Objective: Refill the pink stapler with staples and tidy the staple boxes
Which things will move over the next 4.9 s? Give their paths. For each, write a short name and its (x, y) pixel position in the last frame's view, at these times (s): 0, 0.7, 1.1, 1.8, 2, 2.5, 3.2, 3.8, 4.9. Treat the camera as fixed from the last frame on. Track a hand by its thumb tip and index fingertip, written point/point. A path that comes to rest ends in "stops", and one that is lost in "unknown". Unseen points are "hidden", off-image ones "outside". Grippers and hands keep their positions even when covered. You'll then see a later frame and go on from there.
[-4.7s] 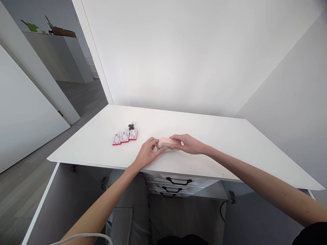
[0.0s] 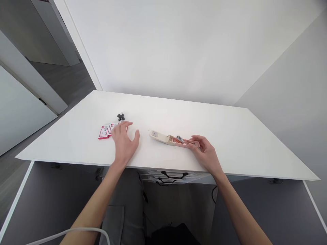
red and white staple box: (128, 129) (133, 132) (125, 116) (158, 149) (158, 150) (157, 151) (159, 147) (158, 150) (127, 134)
left hand: (138, 131)/(133, 124) (133, 137)/(129, 132) (123, 124)/(119, 123) (153, 154)/(150, 143) (154, 155)/(152, 144) (154, 157)/(153, 145) (151, 152)/(151, 143) (150, 149)/(150, 151) (125, 137)/(122, 144)
right hand: (190, 143)/(191, 138) (197, 140)/(198, 137) (202, 141)/(202, 138) (175, 158)/(172, 157) (174, 158)/(171, 157) (166, 152)/(168, 148) (172, 151)/(172, 149) (167, 153)/(170, 148) (206, 155)/(205, 151)

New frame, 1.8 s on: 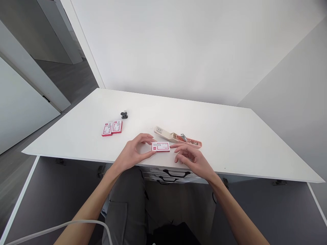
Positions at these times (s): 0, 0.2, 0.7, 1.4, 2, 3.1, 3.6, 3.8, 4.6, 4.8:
red and white staple box: (161, 146) (161, 147) (161, 148) (163, 144) (161, 148) (131, 131) stops
silver strip of staples: hidden hidden (152, 149) (155, 150) hidden (156, 149) (156, 149) (162, 147) (193, 133) (195, 130)
left hand: (156, 152)/(153, 140) (157, 153)/(155, 141) (157, 154)/(156, 142) (154, 149)/(154, 141) (153, 146)/(153, 148) (129, 134)/(125, 141) (148, 143)/(149, 139) (155, 143)/(162, 134) (160, 148)/(163, 135) (160, 149)/(163, 136)
right hand: (178, 155)/(175, 155) (177, 155)/(174, 154) (169, 150)/(171, 145) (175, 149)/(175, 147) (171, 150)/(173, 145) (210, 153)/(208, 150) (160, 156)/(156, 150) (157, 151)/(156, 150) (194, 135)/(190, 135) (196, 131)/(193, 130)

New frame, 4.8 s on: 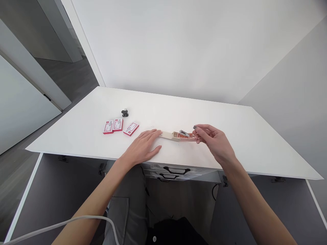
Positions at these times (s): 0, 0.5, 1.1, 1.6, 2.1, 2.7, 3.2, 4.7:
silver strip of staples: (195, 127) (194, 122) (192, 122) (185, 131) (183, 132) (184, 132) (183, 133) hidden
right hand: (196, 128)/(193, 128) (195, 123)/(193, 123) (192, 123)/(190, 123) (187, 132)/(184, 133) (185, 133)/(183, 132) (185, 134)/(184, 132) (183, 135)/(182, 133) (179, 129)/(181, 124)

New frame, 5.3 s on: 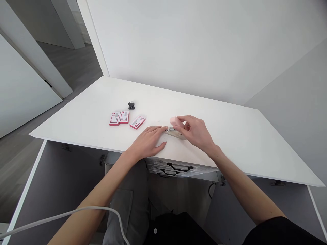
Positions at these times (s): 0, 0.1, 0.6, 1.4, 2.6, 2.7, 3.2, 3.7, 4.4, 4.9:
pink stapler: (176, 128) (175, 128) (174, 128) (187, 128) (198, 127) stops
red and white staple box: (137, 122) (137, 122) (137, 122) (141, 121) (196, 128) stops
red and white staple box: (124, 117) (124, 117) (124, 117) (124, 117) (126, 114) (126, 114) (153, 125) (160, 127) (165, 130) (191, 130)
red and white staple box: (114, 118) (114, 118) (114, 118) (114, 118) (114, 118) (118, 119) (134, 123) (150, 127) (168, 123) (195, 123)
left hand: (165, 142)/(169, 129) (165, 142)/(169, 129) (164, 142)/(169, 129) (143, 131)/(142, 117) (143, 118)/(139, 109) (134, 119)/(127, 108) (155, 133)/(154, 120) (150, 136)/(148, 114) (169, 133)/(168, 114) (196, 135)/(194, 113)
right hand: (174, 124)/(175, 123) (173, 124)/(174, 124) (170, 127)/(172, 127) (190, 135)/(194, 133) (195, 140)/(200, 129) (196, 139)/(200, 129) (196, 140)/(199, 129) (196, 139)/(200, 128) (196, 139)/(199, 128) (197, 138)/(198, 131)

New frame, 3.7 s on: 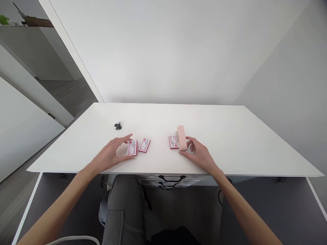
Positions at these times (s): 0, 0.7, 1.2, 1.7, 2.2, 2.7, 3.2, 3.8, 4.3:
red and white staple box: (145, 145) (150, 147) (175, 142) stops
red and white staple box: (132, 148) (150, 140) (176, 136) stops
black binder clips: (118, 126) (118, 126) (118, 126) (118, 126) (118, 126) (118, 126) (118, 126) (118, 126) (130, 125)
left hand: (134, 156)/(133, 135) (153, 149)/(152, 131) (179, 147)/(176, 125) (179, 147)/(176, 125) (178, 145)/(175, 128) (177, 144)/(178, 133) (177, 145)/(179, 134) (132, 127)/(125, 118) (136, 131)/(131, 121)

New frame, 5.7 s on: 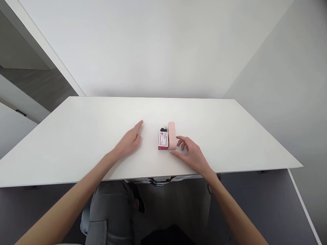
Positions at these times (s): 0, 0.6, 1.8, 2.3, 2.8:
pink stapler: (172, 136) (172, 136) (208, 129) (220, 128) (219, 127)
red and white staple box: (163, 148) (163, 148) (201, 137) (211, 136) (211, 135)
red and white staple box: (163, 145) (163, 145) (201, 135) (211, 134) (212, 133)
red and white staple box: (163, 140) (163, 140) (202, 131) (213, 129) (212, 129)
black binder clips: (163, 129) (163, 129) (194, 123) (205, 123) (206, 123)
left hand: (140, 135)/(142, 122) (109, 134)/(111, 125) stops
right hand: (173, 151)/(175, 139) (125, 145)/(135, 130) (176, 127)/(182, 118) (186, 123)/(192, 117) (187, 121)/(193, 115)

